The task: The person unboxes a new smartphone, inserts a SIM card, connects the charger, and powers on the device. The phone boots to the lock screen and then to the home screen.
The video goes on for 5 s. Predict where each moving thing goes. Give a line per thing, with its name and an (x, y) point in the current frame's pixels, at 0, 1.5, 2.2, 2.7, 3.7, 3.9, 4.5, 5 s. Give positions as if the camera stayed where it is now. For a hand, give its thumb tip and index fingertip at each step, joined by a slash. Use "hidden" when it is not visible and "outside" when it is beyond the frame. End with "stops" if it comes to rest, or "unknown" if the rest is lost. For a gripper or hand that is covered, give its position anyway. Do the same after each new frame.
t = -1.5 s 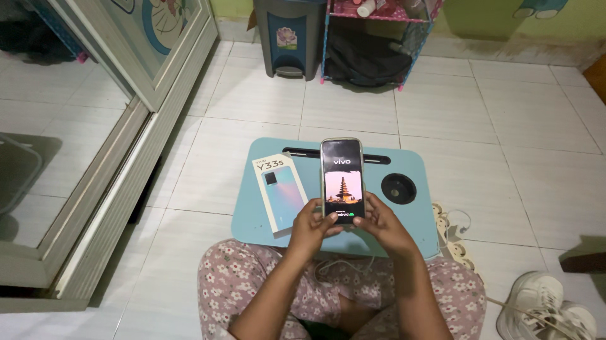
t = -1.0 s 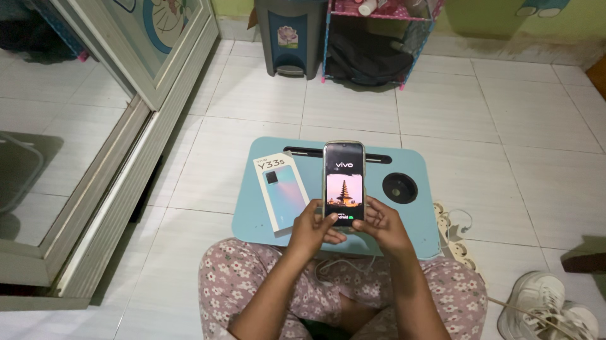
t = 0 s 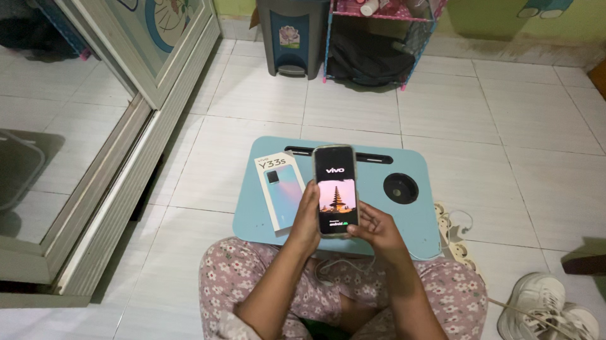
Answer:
left hand: (315, 186)/(322, 178) (321, 183)/(329, 179) (336, 189)/(333, 181) (338, 188)/(335, 182) (325, 183)/(332, 183) stops
right hand: (349, 227)/(349, 199) (348, 199)/(349, 178) (351, 195)/(352, 180) (355, 190)/(352, 179) (347, 203)/(353, 177) (345, 206)/(352, 176) (350, 195)/(352, 177) (351, 193)/(352, 177)

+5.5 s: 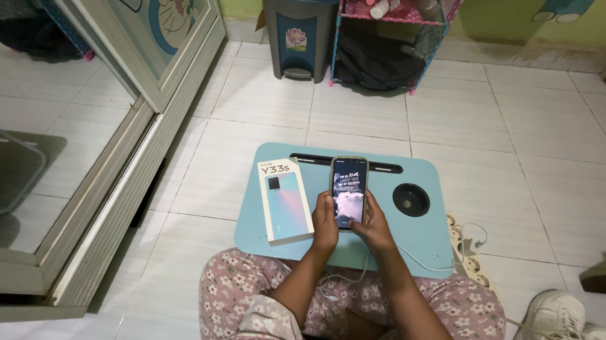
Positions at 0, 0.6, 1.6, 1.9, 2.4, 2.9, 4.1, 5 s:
smartphone in a clear case: (349, 194) (350, 193) (368, 196) (363, 197) (360, 197) (350, 196) stops
left hand: (327, 196)/(337, 194) (329, 197)/(337, 193) (366, 231)/(348, 193) (358, 227)/(344, 191) (340, 213)/(346, 194) (332, 199)/(340, 191) stops
right hand: (349, 224)/(358, 185) (348, 215)/(357, 189) (364, 214)/(361, 195) (369, 213)/(359, 193) (368, 214)/(359, 190) (364, 217)/(363, 185) (349, 213)/(361, 185) (359, 216)/(362, 186)

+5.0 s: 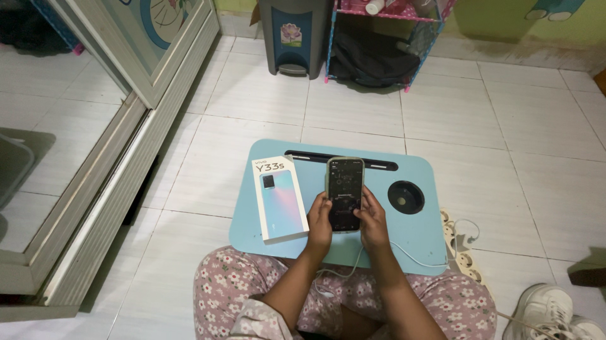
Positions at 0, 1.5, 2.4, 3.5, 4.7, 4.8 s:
right hand: (355, 213)/(358, 184) (355, 216)/(357, 185) (353, 201)/(364, 163) (353, 207)/(362, 183) stops

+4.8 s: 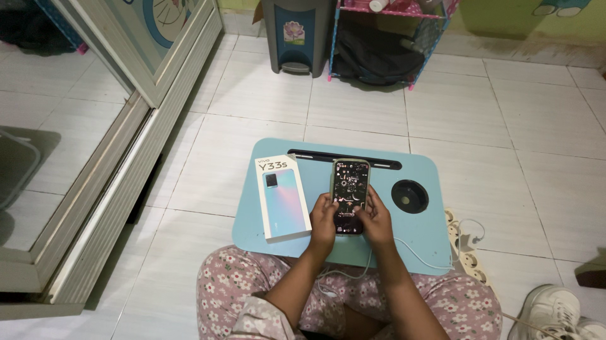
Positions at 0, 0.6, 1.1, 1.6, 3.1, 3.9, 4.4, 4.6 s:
smartphone in a clear case: (350, 196) (350, 196) (356, 194) (375, 187) (367, 194) (360, 198) stops
Vivo Y33s phone box: (283, 197) (283, 197) (283, 197) (323, 201) (322, 190) stops
left hand: (335, 202)/(340, 197) (331, 204)/(339, 196) (316, 199)/(292, 173) (314, 199)/(297, 177) (311, 192)/(295, 171) (291, 187)/(296, 175) (291, 188)/(296, 175) (304, 196)/(295, 174)
right hand: (356, 208)/(364, 183) (362, 209)/(365, 183) (368, 199)/(369, 181) (388, 193)/(389, 173) (380, 200)/(381, 181) (368, 207)/(375, 186) stops

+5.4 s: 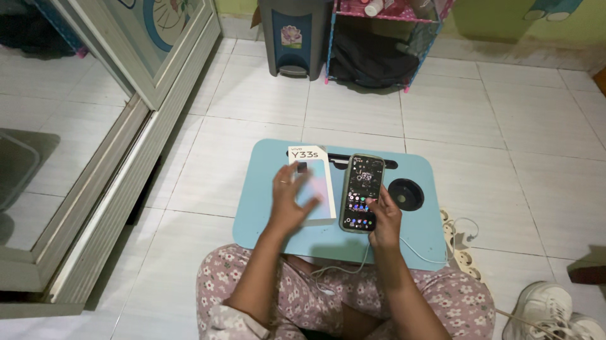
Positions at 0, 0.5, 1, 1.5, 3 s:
smartphone in a clear case: (362, 194) (368, 191) (348, 195) stops
Vivo Y33s phone box: (312, 184) (291, 178) stops
white charging cable: (422, 258) (422, 258) (422, 258) (411, 245) (395, 240)
left hand: (318, 197)/(309, 170) (304, 220)/(306, 184) (351, 202)/(335, 182) (348, 200)/(333, 173) (342, 195)/(335, 176)
right hand: (367, 201)/(374, 181) (386, 200)/(383, 179) (387, 207)/(385, 194) (344, 267)/(337, 261) (421, 246)/(415, 224)

